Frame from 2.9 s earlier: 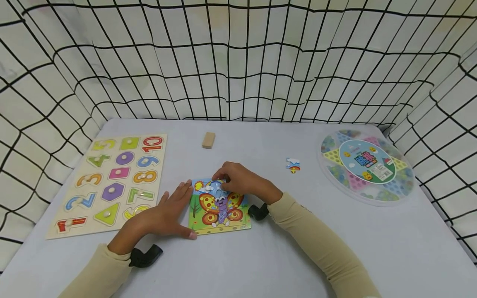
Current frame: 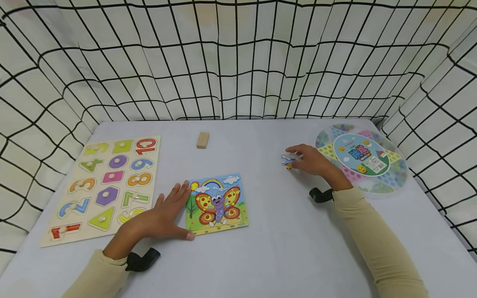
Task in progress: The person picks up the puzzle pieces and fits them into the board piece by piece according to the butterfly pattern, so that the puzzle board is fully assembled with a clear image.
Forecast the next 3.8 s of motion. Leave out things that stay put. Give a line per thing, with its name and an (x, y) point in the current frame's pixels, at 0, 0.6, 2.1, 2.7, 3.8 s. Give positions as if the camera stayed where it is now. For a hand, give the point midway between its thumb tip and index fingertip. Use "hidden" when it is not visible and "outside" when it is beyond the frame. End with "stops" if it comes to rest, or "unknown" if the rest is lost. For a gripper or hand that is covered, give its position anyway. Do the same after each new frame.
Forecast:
puzzle piece with cloud and wing tip: (288, 161) (289, 161) (243, 174) (236, 174) (232, 182)
right hand: (279, 157) (278, 159) (234, 168) (225, 171) (219, 179)

